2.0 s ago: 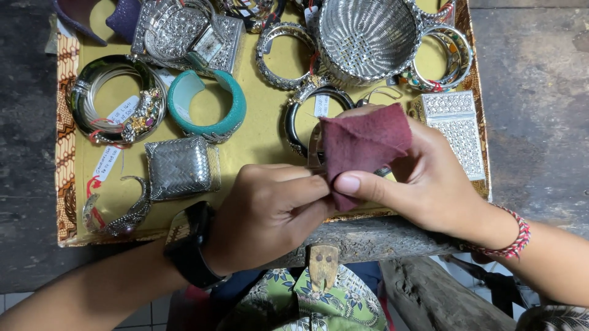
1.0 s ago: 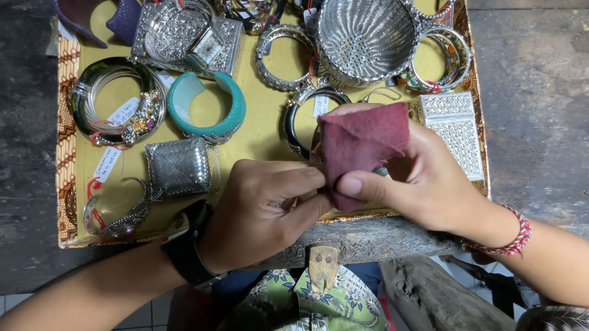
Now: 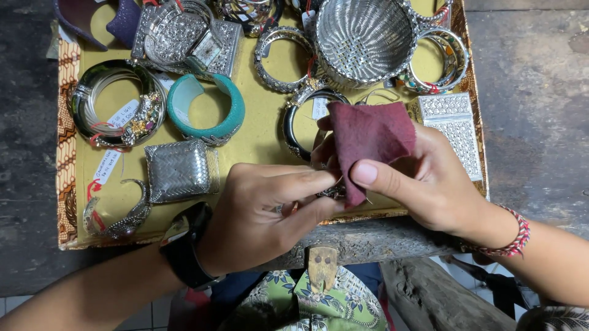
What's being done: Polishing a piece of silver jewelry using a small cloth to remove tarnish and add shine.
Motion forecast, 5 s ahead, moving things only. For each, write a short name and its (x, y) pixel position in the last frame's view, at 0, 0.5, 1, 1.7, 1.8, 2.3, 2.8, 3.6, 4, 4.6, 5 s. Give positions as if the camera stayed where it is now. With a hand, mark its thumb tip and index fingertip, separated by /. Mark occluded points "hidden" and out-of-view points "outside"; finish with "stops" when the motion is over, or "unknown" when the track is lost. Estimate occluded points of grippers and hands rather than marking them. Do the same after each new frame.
maroon polishing cloth: (370, 141) (368, 130) (366, 133) (369, 128) (363, 139) (368, 127) (368, 124) (358, 146) (367, 128) (369, 129) (368, 137)
left hand: (338, 202)/(334, 184) (343, 205)/(346, 183) (349, 207)/(351, 195) (341, 207)/(348, 186) (339, 200)/(332, 194) (343, 209)/(341, 181) (344, 210)/(345, 185) (337, 195)/(299, 213) (338, 203)/(340, 179) (341, 204)/(340, 179) (346, 203)/(325, 208)
right hand: (355, 169)/(354, 185) (363, 151)/(350, 178) (358, 159)/(350, 155) (366, 154)/(348, 174) (350, 181)/(341, 160) (363, 153)/(361, 172) (364, 140)/(372, 175) (343, 187)/(337, 134) (359, 153)/(358, 174) (356, 158)/(357, 173) (354, 166)/(365, 159)

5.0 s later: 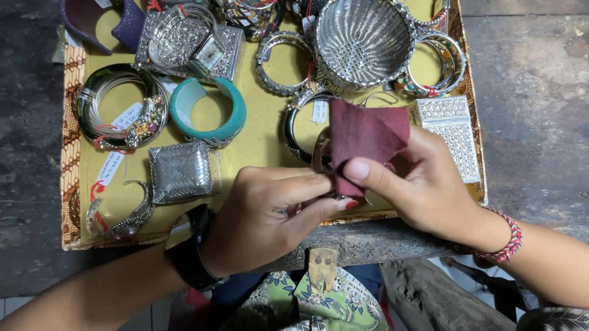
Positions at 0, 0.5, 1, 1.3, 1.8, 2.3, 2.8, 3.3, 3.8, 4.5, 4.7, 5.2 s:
maroon polishing cloth: (366, 139) (363, 146) (355, 152) (370, 130) (362, 138) (363, 134) (394, 96) (355, 155) (348, 168) (353, 177) (349, 178) (357, 159)
ornate silver cuff with blue gems: (329, 179) (322, 170) (318, 177) (338, 188) (332, 184) (337, 189) (320, 146) (304, 134) (319, 143) (326, 147) (321, 142) (321, 142)
left hand: (345, 203)/(325, 208) (344, 205)/(345, 203) (330, 199)/(293, 216) (344, 208)/(349, 189) (347, 203)/(317, 212) (348, 208)/(332, 209) (332, 169)/(337, 178) (304, 137)/(312, 143) (306, 146)/(330, 136) (317, 155)/(346, 131) (310, 149)/(343, 122) (302, 142)/(347, 127)
right hand: (353, 167)/(364, 160) (346, 181)/(351, 146) (335, 193)/(332, 134) (360, 151)/(356, 178) (351, 164)/(363, 166) (353, 158)/(349, 160) (382, 123)/(388, 105) (343, 168)/(343, 181) (323, 186)/(339, 146) (337, 185)/(335, 179) (335, 182)/(330, 172) (353, 160)/(342, 187)

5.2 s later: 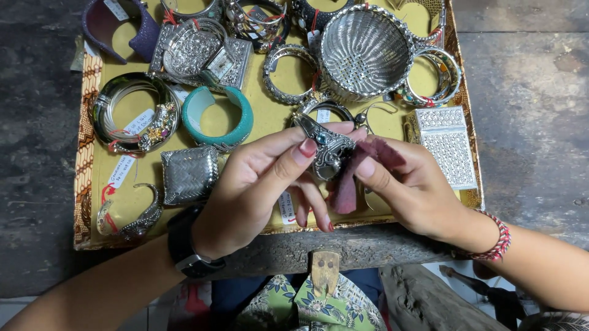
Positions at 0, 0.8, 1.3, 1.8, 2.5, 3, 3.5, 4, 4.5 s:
maroon polishing cloth: (361, 165) (378, 195) (377, 201) (372, 190) (370, 196) (364, 191) (368, 198) (381, 189) (376, 198)
ornate silver cuff with blue gems: (328, 149) (347, 172) (348, 177) (340, 171) (351, 172) (353, 166) (347, 172) (340, 177) (340, 170)
left hand: (311, 148)/(352, 136) (337, 191)/(340, 213) (337, 193)/(338, 212) (334, 185)/(352, 189) (335, 189)/(349, 201) (329, 181)/(347, 196) (334, 192)/(343, 208) (334, 185)/(365, 167) (332, 185)/(361, 168)
right hand: (358, 167)/(347, 193) (358, 209)/(335, 157) (351, 215)/(352, 179) (360, 202)/(344, 190) (350, 206)/(362, 197) (356, 207)/(358, 186) (356, 212)/(352, 201) (379, 197)/(355, 177) (363, 207)/(348, 159)

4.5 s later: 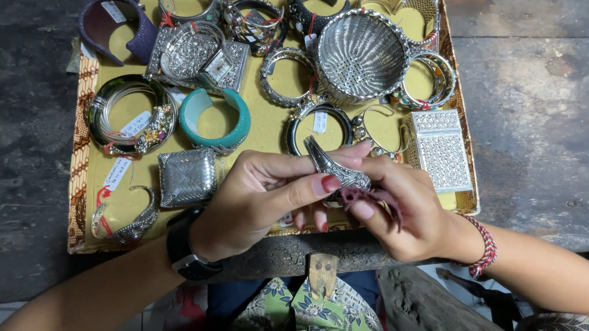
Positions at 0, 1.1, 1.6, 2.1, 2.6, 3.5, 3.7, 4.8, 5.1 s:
maroon polishing cloth: (373, 200) (377, 199) (372, 205) (381, 202) (381, 192) (383, 195) (383, 190) (383, 187) (380, 197)
ornate silver cuff with blue gems: (338, 171) (333, 161) (327, 156) (323, 155) (320, 148) (336, 162) (328, 152) (320, 147) (336, 160)
left hand: (330, 187)/(359, 170) (310, 160)/(321, 187) (306, 158)/(320, 170) (306, 166)/(306, 171) (295, 152)/(318, 155) (315, 181)/(319, 163) (304, 171)/(317, 159) (297, 150)/(324, 150) (316, 178)/(329, 154)
right hand: (360, 209)/(346, 161) (355, 204)/(362, 199) (356, 193)/(345, 180) (374, 202)/(353, 172) (349, 185)/(345, 161) (351, 174)/(347, 149) (348, 176)/(348, 156) (379, 204)/(343, 164) (354, 175)/(348, 149)

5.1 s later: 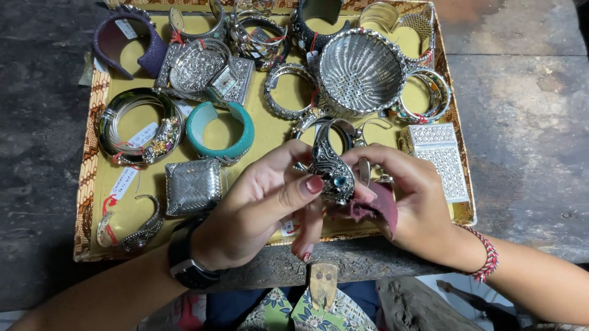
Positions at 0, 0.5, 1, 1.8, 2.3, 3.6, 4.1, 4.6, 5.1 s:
maroon polishing cloth: (375, 206) (378, 213) (376, 232) (361, 267) (352, 268) (356, 235) (358, 237) (369, 231) (364, 237)
ornate silver cuff with blue gems: (333, 170) (335, 172) (338, 181) (353, 215) (354, 219) (337, 184) (342, 189) (344, 189) (330, 173)
left hand: (314, 188)/(326, 165) (317, 191)/(328, 178) (320, 194)/(334, 189) (335, 229)/(348, 227) (345, 226)/(350, 231) (315, 184)/(327, 197) (326, 197)/(338, 201) (332, 207)/(338, 209) (303, 169)/(329, 177)
right hand: (350, 185)/(345, 160) (354, 193)/(348, 167) (356, 215)/(337, 206) (363, 258)/(349, 213) (362, 260)/(357, 228) (346, 214)/(352, 205) (346, 223)/(368, 215) (334, 241)/(353, 209) (358, 239)/(336, 208)

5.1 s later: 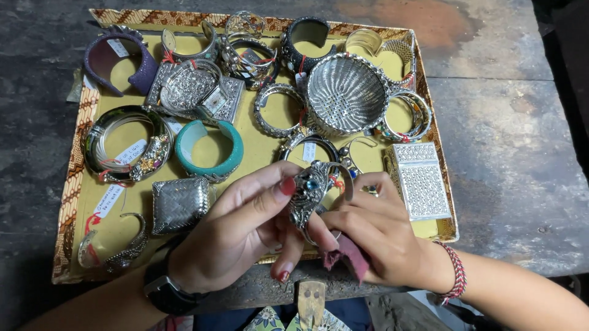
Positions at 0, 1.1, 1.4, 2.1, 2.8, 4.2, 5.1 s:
maroon polishing cloth: (348, 257) (359, 239) (357, 229) (358, 200) (357, 195) (340, 266) (346, 223)
ornate silver cuff with blue gems: (316, 193) (330, 190) (322, 185) (304, 184) (298, 184) (320, 209) (303, 182)
left hand: (289, 189)/(315, 197) (315, 222)/(315, 205) (297, 216)/(319, 207) (304, 226)/(296, 172) (298, 211)/(307, 201) (296, 225)/(292, 177) (292, 211)/(288, 162)
right hand: (342, 259)/(322, 227) (330, 224)/(359, 221) (331, 216)/(353, 211) (348, 212)/(339, 199) (346, 206)/(341, 190) (316, 254)/(336, 241) (331, 228)/(340, 224)

